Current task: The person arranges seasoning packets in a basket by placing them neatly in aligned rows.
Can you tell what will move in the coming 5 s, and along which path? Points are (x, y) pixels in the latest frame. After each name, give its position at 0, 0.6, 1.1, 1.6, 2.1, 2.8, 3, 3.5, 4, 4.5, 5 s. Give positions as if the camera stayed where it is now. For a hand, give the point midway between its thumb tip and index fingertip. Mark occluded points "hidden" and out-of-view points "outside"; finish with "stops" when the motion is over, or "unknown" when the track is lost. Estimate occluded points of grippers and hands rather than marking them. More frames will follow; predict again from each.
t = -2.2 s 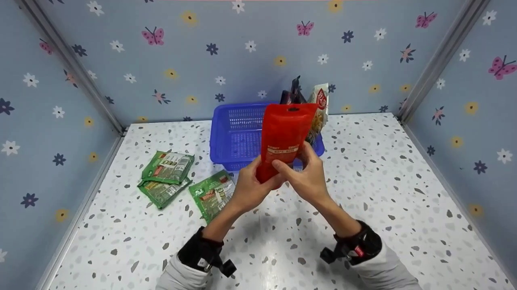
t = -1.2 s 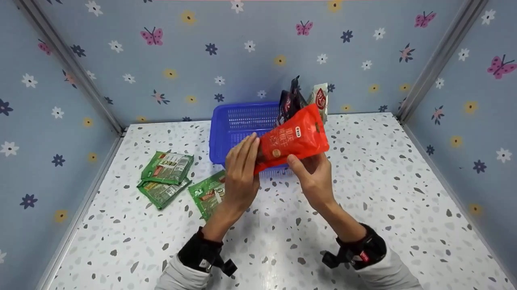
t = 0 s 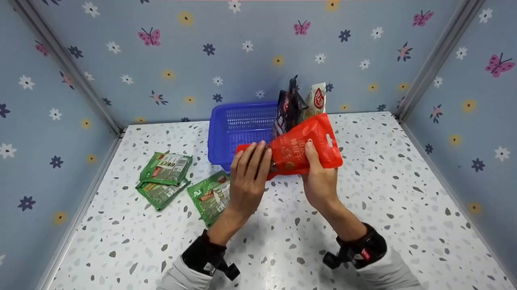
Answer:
red stand-up seasoning pouch: (291, 151) (297, 149) (316, 136) (320, 133) (321, 133) (317, 133) (314, 127) (288, 103) (266, 101) (262, 105) (263, 109)
left hand: (260, 152) (269, 158) (249, 148) (240, 151) (238, 157) stops
right hand: (304, 134) (309, 132) (333, 122) (338, 121) (339, 121) (333, 119) (329, 113) (292, 90) (265, 91) (257, 93) (257, 97)

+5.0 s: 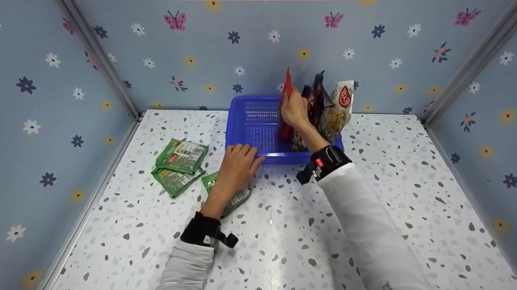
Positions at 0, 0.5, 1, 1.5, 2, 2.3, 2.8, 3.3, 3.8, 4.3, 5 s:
left hand: (255, 151) (255, 151) (255, 152) (255, 151) (255, 151) (255, 151) (255, 152) (255, 151) (255, 151) (255, 152) (239, 144)
right hand: (279, 90) (279, 92) (279, 92) (279, 92) (279, 83) (279, 76) (269, 94) (276, 139) (280, 150) stops

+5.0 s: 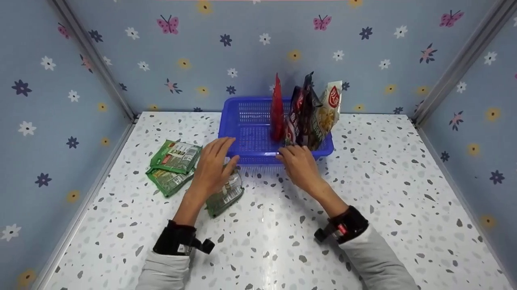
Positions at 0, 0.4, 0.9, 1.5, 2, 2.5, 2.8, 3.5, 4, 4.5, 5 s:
green soup mix packet: (224, 193) (224, 193) (223, 190) (224, 192) (222, 192) (224, 192) (223, 196) (241, 176) (261, 158) (264, 166) (266, 169)
left hand: (231, 144) (209, 157) (213, 173) (212, 177) (211, 176) (215, 178) (216, 182) (237, 168) (255, 151) (259, 157) (262, 160)
right hand: (271, 149) (271, 150) (271, 150) (271, 149) (271, 149) (271, 149) (271, 149) (272, 149) (279, 151) (277, 149) (281, 137)

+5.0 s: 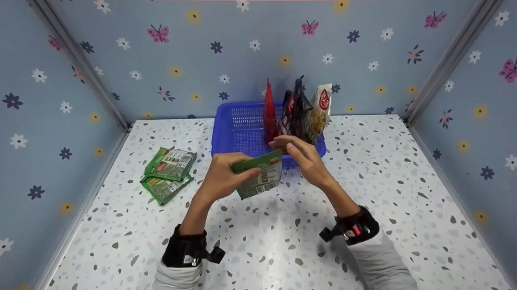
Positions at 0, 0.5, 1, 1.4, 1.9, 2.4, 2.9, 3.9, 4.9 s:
green soup mix packet: (258, 173) (261, 176) (263, 177) (265, 175) (277, 160) (279, 158) (280, 157) (280, 155) (265, 141)
left hand: (255, 165) (258, 168) (257, 167) (258, 159) (269, 160) (273, 163) (273, 162) (272, 160) (254, 146)
right hand: (273, 141) (264, 164) (265, 165) (269, 161) (283, 149) (285, 147) (286, 146) (285, 144) (279, 138)

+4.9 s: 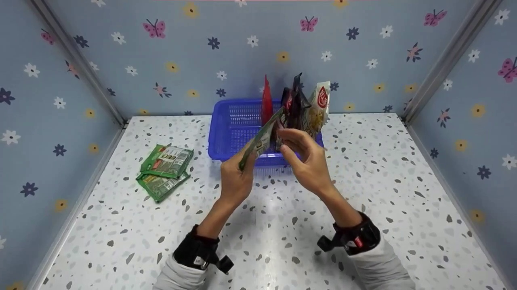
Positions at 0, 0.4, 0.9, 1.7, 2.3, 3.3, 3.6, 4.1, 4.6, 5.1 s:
green soup mix packet: (263, 139) (266, 141) (281, 148) (279, 150) (285, 144) (310, 130) (310, 130) (308, 131) (295, 137) (286, 130)
left hand: (251, 144) (247, 143) (259, 152) (262, 153) (273, 159) (240, 151) stops
right hand: (276, 136) (264, 147) (266, 149) (277, 150) (287, 140) (315, 124) (315, 126) (312, 124) (298, 131) (289, 122)

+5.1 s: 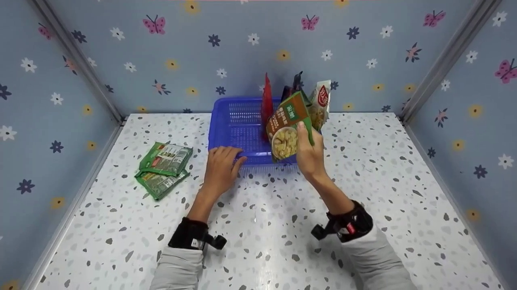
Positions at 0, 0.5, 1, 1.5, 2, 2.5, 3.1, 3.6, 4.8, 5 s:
green soup mix packet: (288, 128) (273, 118) (266, 117) (261, 121) (261, 127) (260, 130) stops
right hand: (290, 120) (274, 109) (264, 111) (256, 115) (257, 118) (254, 121) (261, 131) stops

